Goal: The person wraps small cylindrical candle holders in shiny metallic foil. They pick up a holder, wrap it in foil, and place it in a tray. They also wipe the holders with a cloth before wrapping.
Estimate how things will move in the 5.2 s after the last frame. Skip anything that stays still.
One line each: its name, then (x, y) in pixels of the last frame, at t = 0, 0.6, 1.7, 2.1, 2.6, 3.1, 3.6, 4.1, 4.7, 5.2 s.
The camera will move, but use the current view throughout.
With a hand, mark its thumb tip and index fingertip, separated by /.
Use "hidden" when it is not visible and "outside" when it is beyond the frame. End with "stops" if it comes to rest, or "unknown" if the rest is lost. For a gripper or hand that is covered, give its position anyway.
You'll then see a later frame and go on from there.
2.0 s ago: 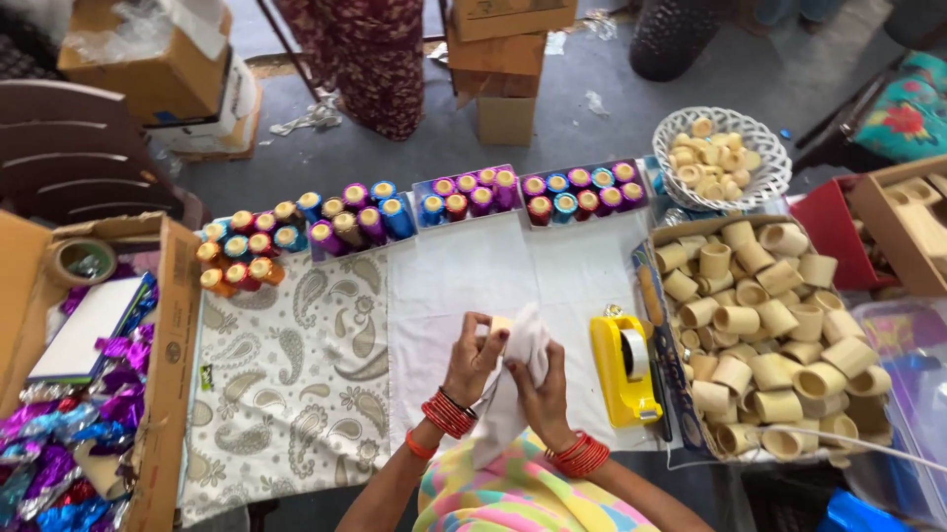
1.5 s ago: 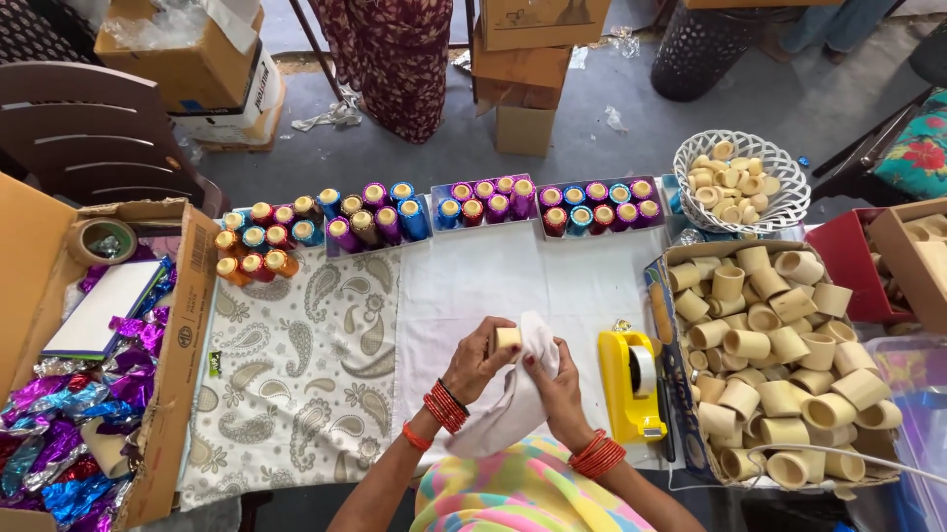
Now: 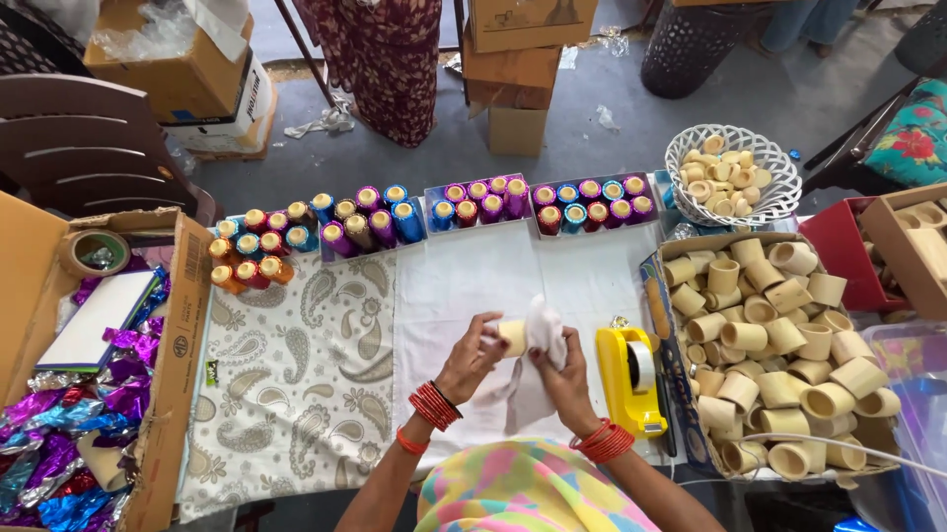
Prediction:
cylindrical wooden candle holder: (512, 337) (513, 332) (497, 332) (514, 346) (535, 363) (491, 350) (498, 352) (506, 362) (509, 357) (515, 351)
white wiping cloth: (537, 359) (525, 388) (556, 358) (528, 341) (538, 410) (548, 363) (537, 377) (536, 385) (532, 416) (536, 416)
left hand: (502, 340)/(502, 328) (509, 337)/(499, 316) (504, 358)/(479, 319) (522, 381)/(508, 342) (515, 383)/(525, 352) (460, 335)/(494, 331) (484, 344)/(496, 340) (493, 337)/(494, 349) (501, 331)/(495, 343) (515, 351)/(507, 340)
right hand: (532, 354)/(542, 335) (535, 343)/(538, 327) (577, 344)/(583, 324) (535, 368)/(530, 347) (538, 341)/(518, 343) (564, 342)/(568, 329) (532, 357)/(529, 342) (535, 385)/(528, 364) (516, 384)/(521, 359) (523, 375)/(524, 359)

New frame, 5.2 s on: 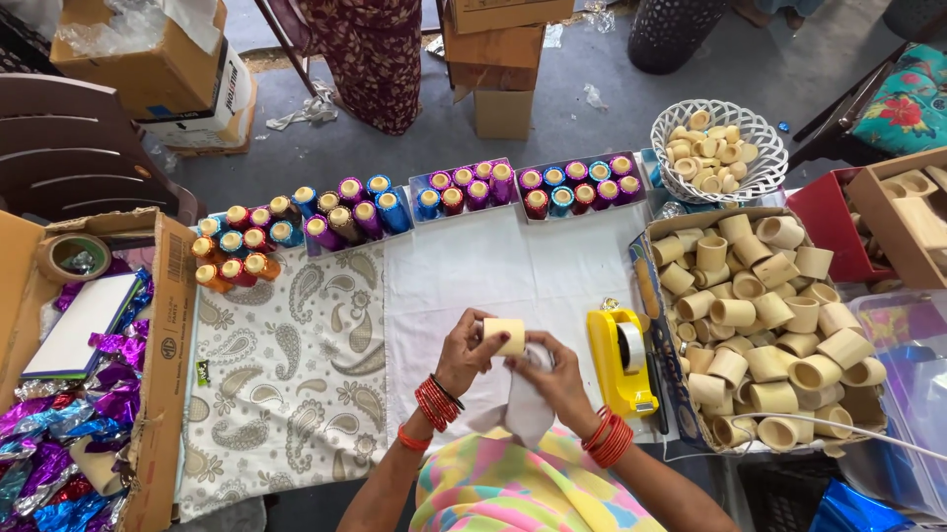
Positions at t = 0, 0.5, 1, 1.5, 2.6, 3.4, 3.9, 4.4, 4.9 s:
cylindrical wooden candle holder: (503, 335) (514, 332) (510, 333) (509, 333) (483, 337) (498, 354) (512, 334) (513, 329) (514, 325)
white wiping cloth: (527, 399) (531, 395) (536, 393) (529, 392) (551, 343) (535, 348) (564, 384) (519, 322) (521, 358)
left hand: (503, 335)/(495, 324) (509, 347)/(504, 321) (499, 336)/(500, 319) (500, 348)/(494, 320) (475, 327)/(486, 327) (490, 335)/(495, 357) (518, 362)/(503, 321) (509, 341)/(499, 309) (512, 335)/(512, 308)
right hand: (513, 359)/(513, 343) (524, 357)/(529, 338) (524, 358)/(530, 337) (517, 358)/(523, 339) (529, 354)/(538, 337) (526, 370)/(518, 354) (561, 343)/(543, 333) (513, 359)/(519, 328) (545, 306)/(515, 299)

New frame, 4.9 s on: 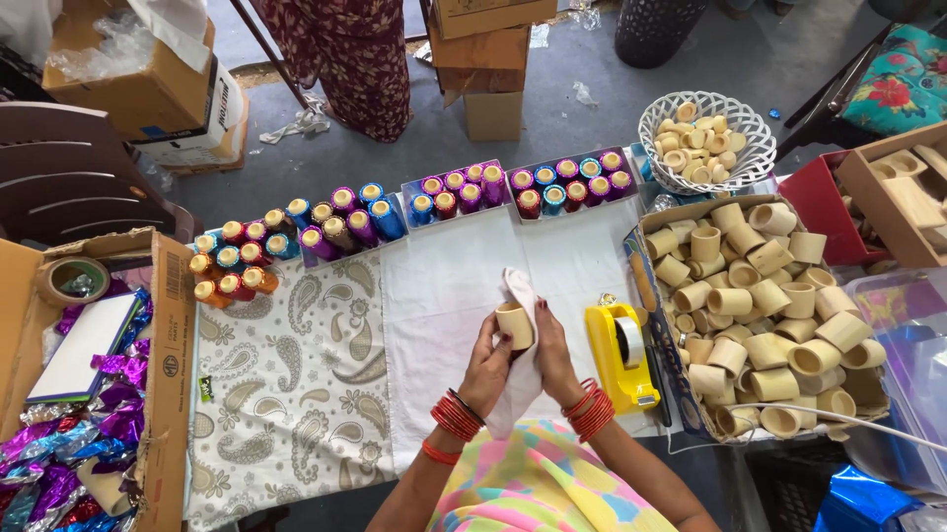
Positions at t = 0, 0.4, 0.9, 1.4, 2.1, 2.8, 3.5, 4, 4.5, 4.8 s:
cylindrical wooden candle holder: (513, 325) (503, 324) (490, 323) (485, 318) (483, 332) (487, 330) (480, 321) (489, 327) (498, 333) (497, 331)
white wiping cloth: (522, 358) (526, 317) (518, 312) (510, 323) (508, 307) (521, 316) (504, 309) (501, 302) (517, 360) (493, 304)
left hand: (512, 335)/(511, 308) (490, 332)/(507, 311) (497, 328)/(497, 305) (487, 322)/(493, 307) (482, 331)/(488, 323) (482, 330)/(489, 313) (494, 331)/(491, 311) (484, 328)/(493, 314) (485, 327)/(496, 311) (479, 329)/(488, 311)
right hand: (543, 305)/(513, 299) (515, 348)/(535, 308) (519, 331)/(521, 308) (509, 329)/(510, 303) (505, 334)/(512, 304) (525, 312)/(524, 291) (502, 333)/(507, 301) (507, 322)/(501, 302) (514, 302)/(492, 300) (493, 333)/(504, 297)

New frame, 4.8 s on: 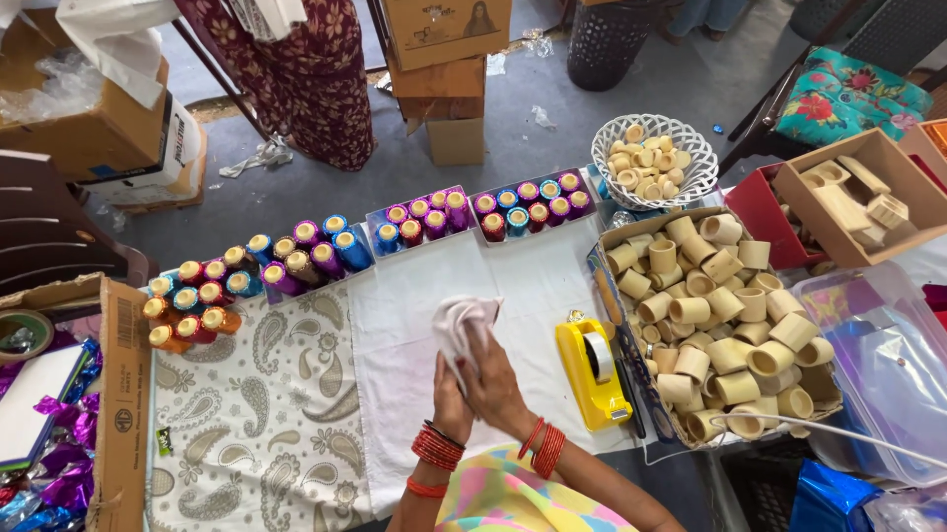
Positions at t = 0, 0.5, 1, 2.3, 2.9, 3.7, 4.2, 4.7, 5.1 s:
white wiping cloth: (463, 330) (499, 337) (496, 407) (485, 368) (499, 398) (493, 370) (490, 345) (491, 372) (492, 332)
left hand: (451, 356)/(459, 336) (453, 349)/(459, 327) (478, 354)/(483, 336) (460, 361)/(469, 347) (457, 356)/(475, 343) (469, 362)/(477, 343) (465, 355)/(472, 343) (472, 360)/(481, 345) (467, 354)/(469, 340)
right hand: (464, 359)/(473, 322) (507, 322)/(495, 305) (499, 336)/(478, 337) (489, 343)/(475, 331) (491, 332)/(472, 325) (498, 327)/(475, 334) (508, 323)/(483, 318) (500, 335)/(476, 334) (493, 353)/(490, 329)

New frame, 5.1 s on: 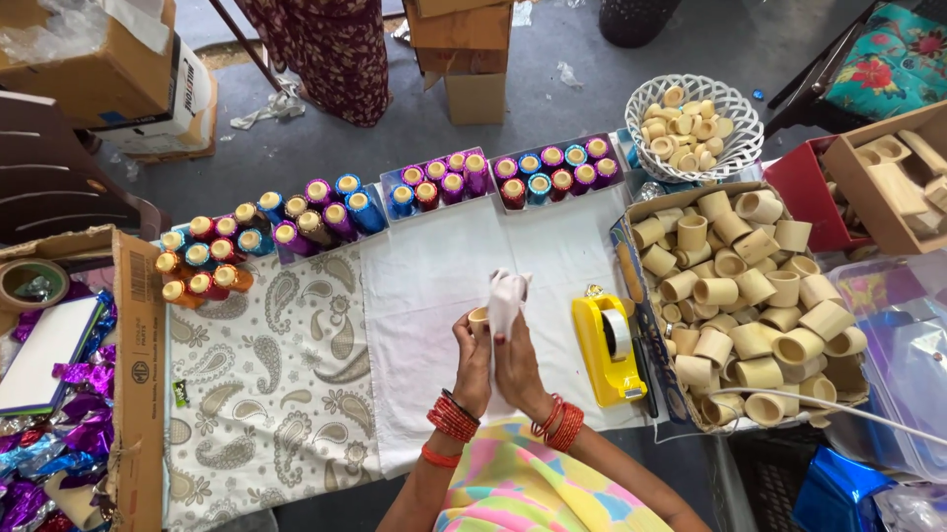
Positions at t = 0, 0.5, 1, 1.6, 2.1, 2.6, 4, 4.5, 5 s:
cylindrical wooden candle holder: (479, 321) (485, 324) (503, 329) (494, 328) (487, 349) (480, 370) (460, 392) (466, 385) (475, 345)
white wiping cloth: (506, 306) (502, 324) (512, 370) (502, 340) (480, 326) (521, 243) stops
small round wooden cap: hidden hidden hidden hidden hidden hidden (583, 249) (567, 266) (567, 276)
left hand: (480, 327)/(482, 313) (483, 325)/(489, 313) (490, 326)/(502, 311) (487, 327)/(495, 321) (463, 323)/(481, 306) (492, 359)/(477, 354) (483, 404)/(453, 387) (488, 399)/(459, 378) (499, 362)/(463, 335)
right hand: (506, 328)/(504, 302) (515, 306)/(496, 296) (517, 306)/(498, 302) (522, 307)/(503, 295) (496, 327)/(494, 293) (539, 234)/(533, 211) (597, 244)/(567, 253) (565, 262)/(571, 270) (512, 331)/(509, 307)

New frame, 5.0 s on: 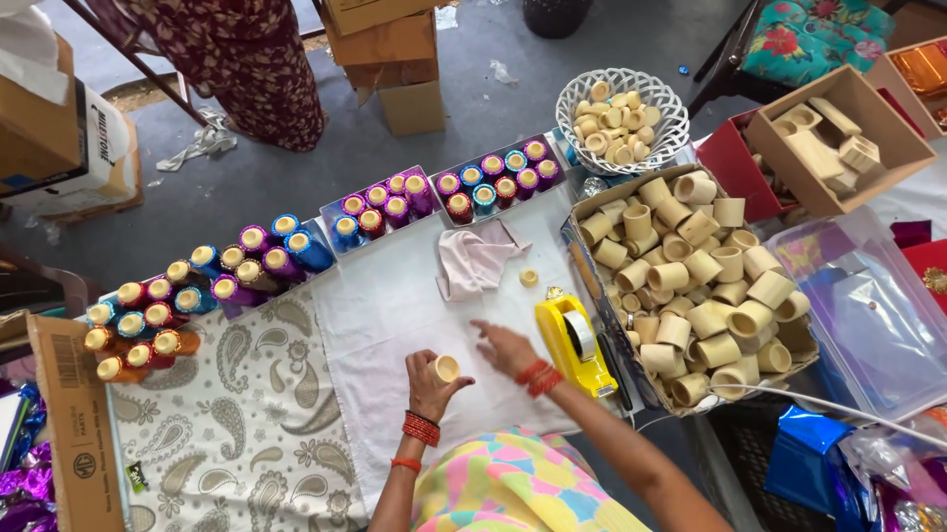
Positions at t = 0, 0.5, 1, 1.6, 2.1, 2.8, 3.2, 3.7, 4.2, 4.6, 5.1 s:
blue foil piece: hidden hidden hidden hidden hidden hidden outside (297, 379) (387, 394) (430, 379) (396, 389)
purple foil piece: hidden hidden hidden hidden hidden hidden outside (334, 420) (469, 337) (505, 343) (523, 347)
left hand: (473, 380)/(433, 358) (440, 390)/(403, 358) (415, 487)/(413, 461) outside outside outside outside (272, 364)/(264, 366) (355, 357)/(347, 357) (394, 366)/(381, 360) (390, 408)/(371, 400)
right hand: (483, 345)/(475, 322) (474, 389)/(460, 354) (457, 393)/(431, 362) (471, 406)/(460, 379) (476, 401)/(485, 359) (475, 403)/(479, 365) (475, 399)/(477, 363) (386, 441)/(393, 374) (477, 332)/(464, 328) (507, 328)/(501, 323) (522, 335)/(521, 318)

